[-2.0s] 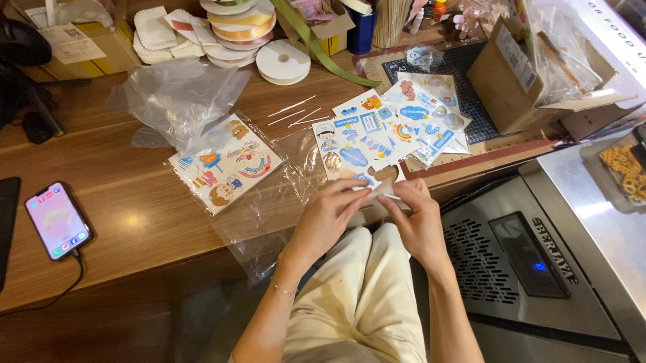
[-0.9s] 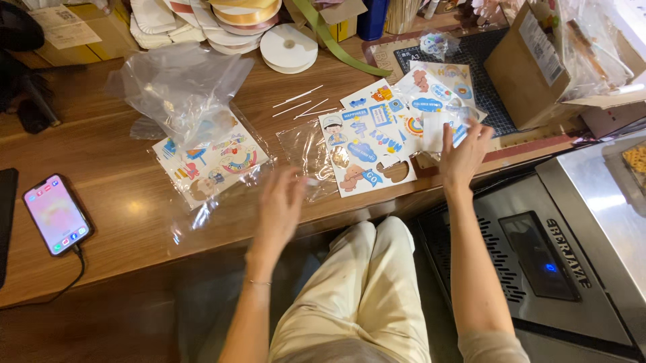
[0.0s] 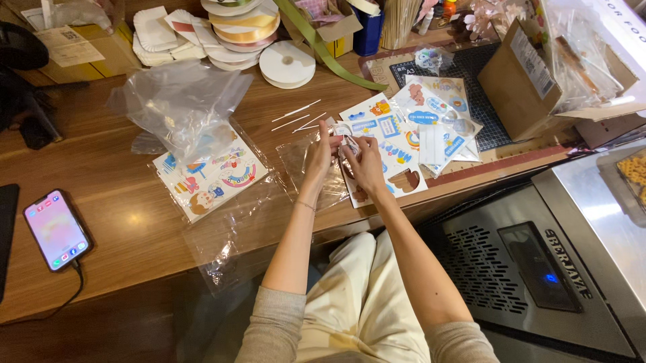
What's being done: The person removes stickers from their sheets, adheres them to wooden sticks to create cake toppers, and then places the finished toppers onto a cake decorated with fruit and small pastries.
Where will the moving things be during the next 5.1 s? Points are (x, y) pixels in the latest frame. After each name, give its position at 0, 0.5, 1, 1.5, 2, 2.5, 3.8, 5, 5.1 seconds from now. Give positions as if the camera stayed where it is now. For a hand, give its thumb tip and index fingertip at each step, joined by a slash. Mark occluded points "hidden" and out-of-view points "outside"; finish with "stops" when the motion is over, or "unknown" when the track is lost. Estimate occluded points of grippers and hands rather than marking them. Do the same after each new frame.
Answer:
cartoon boy cutout topper: (345, 139) (346, 143) (349, 137) (343, 134) (339, 136) (346, 135) (378, 126) (384, 207) (390, 213)
white topper stick: hidden hidden hidden hidden hidden hidden hidden (405, 214) (391, 214)
blue birthday sticker sheet with holes: (384, 161) (381, 161) (384, 157) (370, 164) (367, 166) (373, 170) (352, 152) (354, 164) (354, 164)
left hand: (322, 120)/(344, 139) (315, 110)/(332, 127) (321, 117)/(335, 132) (321, 131)/(325, 126) (320, 131)/(327, 126) (316, 136)/(331, 135) (311, 124)/(299, 125) (348, 226)/(391, 226) (350, 231)/(397, 227)
right hand: (343, 148)/(348, 140) (354, 141)/(350, 140) (339, 138)/(351, 123) (341, 134)/(345, 131) (341, 135)/(341, 129) (347, 136)/(347, 133) (384, 121)/(386, 129) (410, 230)/(416, 209) (402, 232)/(413, 211)

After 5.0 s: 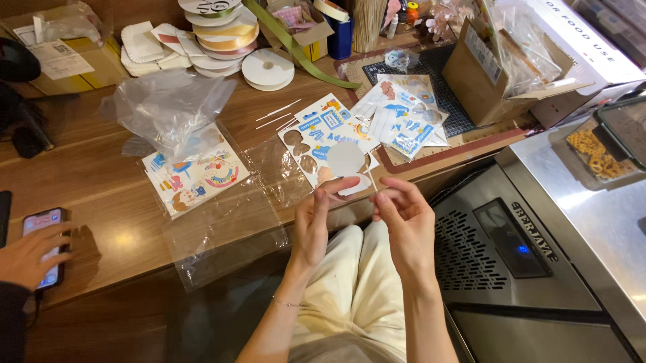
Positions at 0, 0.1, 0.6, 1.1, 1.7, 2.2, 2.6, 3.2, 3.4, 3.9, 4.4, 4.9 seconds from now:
cartoon boy cutout topper: (346, 163) (351, 167) (353, 214) (339, 169) (381, 199) (382, 201) (382, 200) (379, 187) (380, 187) (381, 187) (379, 185) (374, 181)
white topper stick: (373, 183) (359, 180) (359, 216) (347, 204) (380, 219) (376, 222) (374, 220) (376, 198) stops
left hand: (319, 187)/(359, 189) (321, 190)/(364, 189) (362, 216)/(347, 177) (353, 196)/(350, 186) (387, 221)/(377, 202) (381, 222)/(380, 208) (381, 221)/(379, 207) (375, 210)/(375, 195) (372, 210)/(376, 194) (368, 209)/(376, 195) (372, 207)/(375, 191) (384, 205)/(375, 195)
right hand: (379, 196)/(383, 178) (372, 199)/(380, 180) (381, 194)/(357, 207) (399, 185)/(401, 167) (381, 192)/(408, 164) (380, 194)/(412, 164) (381, 195)/(413, 162) (379, 206)/(385, 201) (378, 205)/(384, 201) (377, 202)/(381, 199) (376, 198)/(405, 182) (374, 199)/(381, 191)

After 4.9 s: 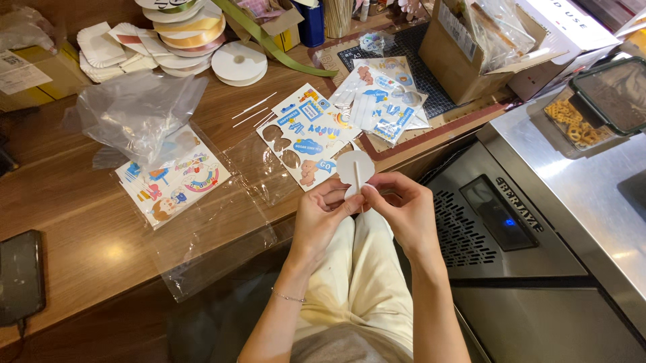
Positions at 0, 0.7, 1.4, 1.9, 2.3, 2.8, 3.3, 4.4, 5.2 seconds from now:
cartoon boy cutout topper: (355, 172) (364, 174) (379, 174) (526, 191) outside outside outside outside outside
white topper stick: (358, 186) (364, 188) (376, 185) (511, 206) outside outside outside hidden outside
left hand: (367, 197)/(358, 187) (368, 194)/(358, 187) (379, 193)/(368, 179) (519, 203)/(518, 198) outside outside outside outside outside
right hand: (357, 192)/(363, 182) (373, 190)/(371, 187) (381, 191)/(382, 189) (510, 204)/(514, 207) outside outside outside outside outside

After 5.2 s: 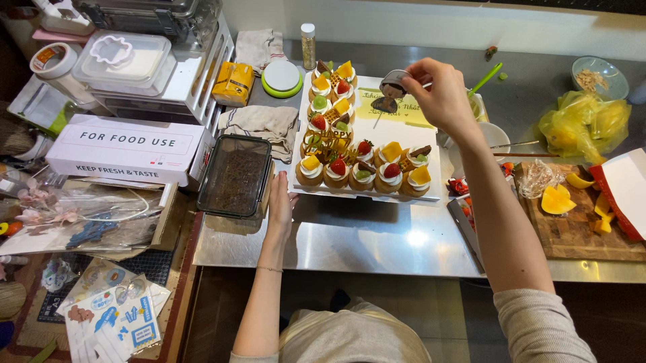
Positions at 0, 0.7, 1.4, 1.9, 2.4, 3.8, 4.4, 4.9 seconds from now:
cartoon boy cutout topper: (392, 91) (392, 131) (382, 141) (378, 147) (375, 154) (374, 153) (375, 151) (377, 148)
white topper stick: (380, 117) (383, 153) hidden hidden hidden hidden hidden hidden
right hand: (402, 77)/(404, 78) (400, 119)/(399, 115) (392, 130)/(391, 127) (386, 135)/(387, 133) (382, 142)/(383, 139) (385, 135)/(385, 124) (387, 141)/(389, 137) (424, 123)/(422, 125)

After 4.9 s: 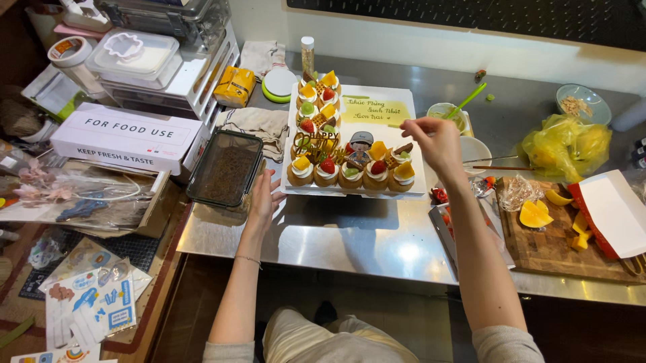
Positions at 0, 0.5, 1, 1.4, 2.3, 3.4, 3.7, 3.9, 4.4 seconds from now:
blue birthday sticker sheet with holes: (55, 358) (55, 358) (55, 358) outside outside outside outside outside outside
small white adhesive strip sheet: (86, 325) (86, 325) (86, 325) (86, 325) (86, 325) (86, 325) (86, 325) (86, 325) (111, 313)
blue sticker packet with bear: (91, 302) (91, 302) (91, 302) (91, 302) (91, 302) (91, 302) (91, 302) (92, 305) (117, 289)
left hand: (263, 170)/(272, 170) (263, 165)/(268, 170) (215, 193)/(214, 185) outside outside outside outside outside outside
right hand: (400, 124)/(399, 126) (398, 138)/(397, 134) (306, 166)/(287, 185) (121, 346)/(129, 345) outside outside outside (100, 340)/(96, 326) (125, 311)/(144, 299)

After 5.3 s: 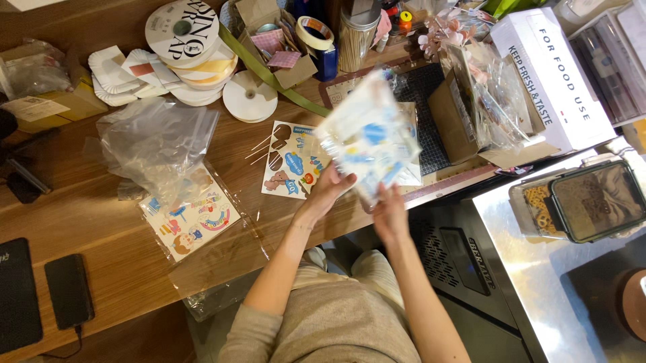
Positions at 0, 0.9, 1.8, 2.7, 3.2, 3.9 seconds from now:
small white adhesive strip sheet: (348, 123) (288, 141) (293, 146) stops
blue sticker packet with bear: (367, 136) (303, 166) (302, 173) stops
sticker packet with wooden sticks: (410, 146) (391, 143) (391, 141) (389, 144) (381, 149) (397, 146)
left hand: (363, 173)/(359, 155) (292, 164)/(256, 150) (369, 187)/(370, 176) (357, 199)/(359, 197) (355, 187)/(355, 187) (351, 157)/(358, 156)
right hand: (381, 178)/(387, 173) (392, 171)/(395, 165) (389, 182)/(399, 162) (384, 180)/(398, 159) (397, 176)/(392, 177) (379, 174)/(390, 179)

